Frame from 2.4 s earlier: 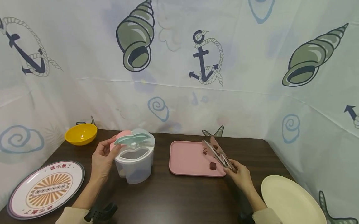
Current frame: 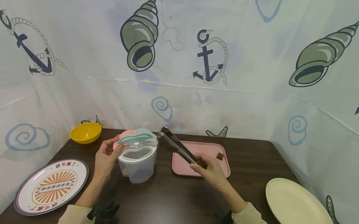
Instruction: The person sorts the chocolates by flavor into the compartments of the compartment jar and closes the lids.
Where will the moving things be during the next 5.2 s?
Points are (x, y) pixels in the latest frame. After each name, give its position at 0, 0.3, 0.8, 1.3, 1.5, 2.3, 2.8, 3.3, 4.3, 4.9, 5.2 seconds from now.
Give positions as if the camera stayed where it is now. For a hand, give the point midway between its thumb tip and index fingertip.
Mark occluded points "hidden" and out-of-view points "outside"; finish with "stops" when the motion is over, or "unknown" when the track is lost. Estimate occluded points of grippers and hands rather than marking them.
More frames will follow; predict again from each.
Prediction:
metal tongs: (179, 148) (161, 155) (153, 156) (159, 155) (181, 154) (225, 165) (228, 167) (228, 167) (204, 152) (156, 151) (153, 152)
right hand: (187, 161) (169, 165) (162, 165) (167, 165) (185, 164) (230, 173) (234, 176) (233, 177) (209, 163) (166, 159) (163, 159)

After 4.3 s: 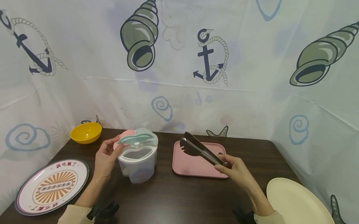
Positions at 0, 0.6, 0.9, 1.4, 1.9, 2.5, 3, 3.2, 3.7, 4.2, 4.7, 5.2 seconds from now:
metal tongs: (205, 152) (156, 152) (154, 152) (152, 155) (181, 147) (225, 157) (227, 160) stops
right hand: (210, 163) (166, 159) (164, 159) (162, 161) (187, 158) (227, 167) (230, 170) stops

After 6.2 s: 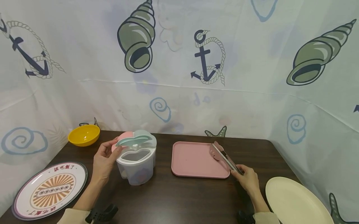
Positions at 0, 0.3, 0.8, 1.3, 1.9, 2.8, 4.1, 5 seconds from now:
metal tongs: (227, 159) (224, 155) (223, 154) (215, 144) (169, 136) (149, 154) (238, 143) (238, 153)
brown chocolate square: hidden (213, 156) (213, 155) (203, 143) (155, 141) hidden hidden hidden
right hand: (229, 169) (226, 166) (226, 164) (218, 155) (180, 151) (158, 162) (233, 154) (237, 163)

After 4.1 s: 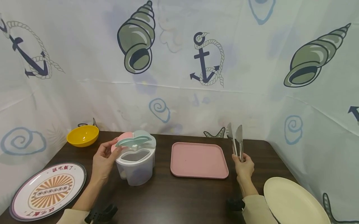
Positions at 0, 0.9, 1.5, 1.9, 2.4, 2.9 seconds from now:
metal tongs: (237, 142) (237, 153) (238, 163) stops
mint green jar lid: (134, 141) (134, 141) (133, 142) (133, 142) (134, 149) (134, 156)
right hand: (231, 154) (235, 163) (216, 146) (158, 137) (146, 140) (146, 145)

